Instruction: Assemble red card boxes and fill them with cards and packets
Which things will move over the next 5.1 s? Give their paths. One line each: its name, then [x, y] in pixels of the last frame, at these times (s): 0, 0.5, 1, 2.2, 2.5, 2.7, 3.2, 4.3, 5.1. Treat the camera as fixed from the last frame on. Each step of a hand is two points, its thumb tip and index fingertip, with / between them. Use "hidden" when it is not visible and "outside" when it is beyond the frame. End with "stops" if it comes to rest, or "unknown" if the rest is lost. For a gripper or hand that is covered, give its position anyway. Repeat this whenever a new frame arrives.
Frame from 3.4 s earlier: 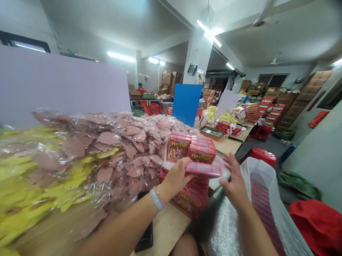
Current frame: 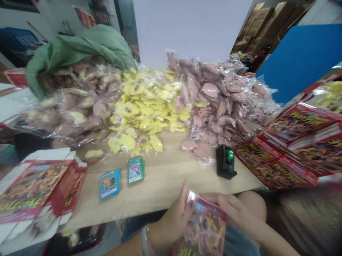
red card box: [203, 229] [204, 240] [189, 163] [192, 176] [170, 182] [171, 171] stops
blue trading card: [110, 183] [110, 183] [110, 183] [110, 183] [110, 183] [110, 186] [111, 182] [108, 182] [151, 168]
green trading card: [135, 170] [135, 170] [135, 170] [135, 170] [135, 170] [134, 171] [135, 169] [134, 169] [152, 168]
left hand: [192, 203]/[185, 180] [193, 218]/[191, 188] [181, 176]/[191, 166] [168, 175]/[162, 144] [112, 195]/[112, 177] [111, 197]/[113, 182] [111, 195]/[117, 184] [112, 188]/[112, 190] [145, 169]/[150, 164]
right hand: [212, 200]/[200, 200] [209, 210]/[196, 199] [237, 169]/[236, 168] [190, 178]/[193, 173] [151, 177]/[151, 166] [134, 181]/[127, 173] [136, 179]/[131, 178] [137, 177]/[135, 181] [151, 177]/[146, 171]

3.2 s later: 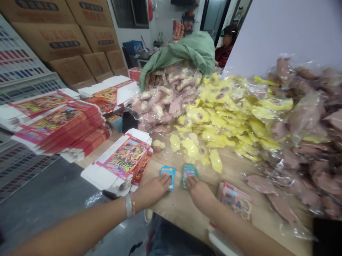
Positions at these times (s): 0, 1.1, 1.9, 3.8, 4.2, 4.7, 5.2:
red card box: [234, 203] [234, 203] [234, 203] [213, 159] [229, 176] [260, 208] outside
blue trading card: [167, 176] [169, 177] [215, 190] [221, 165] [312, 194] outside hidden
green trading card: [189, 175] [189, 176] [214, 190] [220, 165] hidden hidden hidden
yellow toy packet: [215, 160] [215, 160] [215, 160] hidden [280, 174] [335, 233] hidden
left hand: [166, 189]/[172, 181] [171, 185]/[170, 187] [208, 187]/[212, 183] [221, 146]/[225, 157] [247, 197]/[240, 156] outside/[328, 211] outside/[327, 248]
right hand: [190, 188]/[184, 182] [192, 187]/[188, 189] [214, 201]/[207, 189] [224, 161]/[220, 160] [322, 196]/[320, 193] outside outside

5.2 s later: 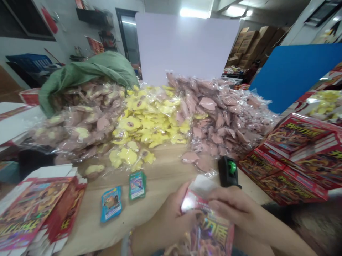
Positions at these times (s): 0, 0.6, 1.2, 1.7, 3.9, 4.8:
red card box: [207, 226] [209, 244] [205, 254] [198, 178] [317, 128] [298, 141]
red card box: [29, 206] [29, 206] [29, 206] [29, 206] [172, 170] [212, 222]
left hand: [200, 213]/[195, 179] [201, 225]/[194, 210] [209, 255]/[178, 195] [193, 181]/[201, 173] [191, 166]/[187, 139] [211, 201]/[205, 192]
right hand: [221, 198]/[217, 194] [212, 213]/[197, 214] [196, 240]/[182, 221] [238, 180]/[238, 182] [330, 123]/outside unknown

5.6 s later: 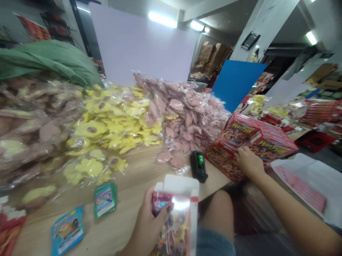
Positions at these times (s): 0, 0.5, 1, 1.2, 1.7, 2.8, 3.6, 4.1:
red card box: [174, 222] [180, 235] [176, 238] [176, 244] [180, 251] [159, 202] [139, 192] [139, 192]
left hand: [169, 203]/[160, 190] [172, 221]/[172, 216] [169, 215]/[166, 205] [166, 214]/[163, 204] [169, 226]/[162, 202] [155, 184]/[159, 174] [223, 152]/[227, 148] [227, 151]/[225, 147]
right hand: [233, 158]/[233, 157] [187, 208]/[179, 206] [182, 200]/[177, 190] [181, 205]/[170, 202] [176, 210]/[167, 204] [233, 149]/[236, 151] [235, 145]/[236, 149] [235, 146]/[236, 150]

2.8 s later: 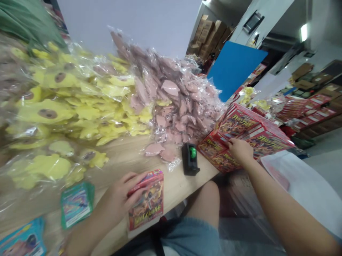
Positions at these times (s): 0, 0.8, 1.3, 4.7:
red card box: [145, 201] [130, 185] stops
left hand: [141, 187]/[147, 174] [217, 146]/[221, 142] [220, 144]/[218, 140] [215, 141]/[217, 140]
right hand: [227, 142]/[229, 145] [230, 138]/[230, 142] [230, 139]/[230, 143] [221, 143]/[219, 143]

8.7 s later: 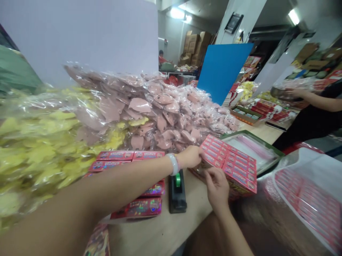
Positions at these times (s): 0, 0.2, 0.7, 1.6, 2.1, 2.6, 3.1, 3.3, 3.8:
strip of clear tape: [204, 169] [214, 171] [209, 219] [178, 202] [192, 195] [206, 171] [207, 159] [210, 162] hidden
left hand: [198, 158]/[206, 160] [208, 162]/[209, 167] [206, 225]/[212, 231] outside [200, 159]/[206, 157] [207, 160]/[204, 152] [205, 159]/[204, 154] [206, 160]/[204, 155] [204, 157]/[204, 154]
right hand: [206, 172]/[206, 176] [219, 174]/[217, 179] [217, 228]/[218, 238] [181, 187]/[181, 185] [180, 222]/[182, 225] [211, 183]/[210, 185] [207, 157]/[206, 162] [207, 167]/[210, 168] [209, 157]/[226, 158]

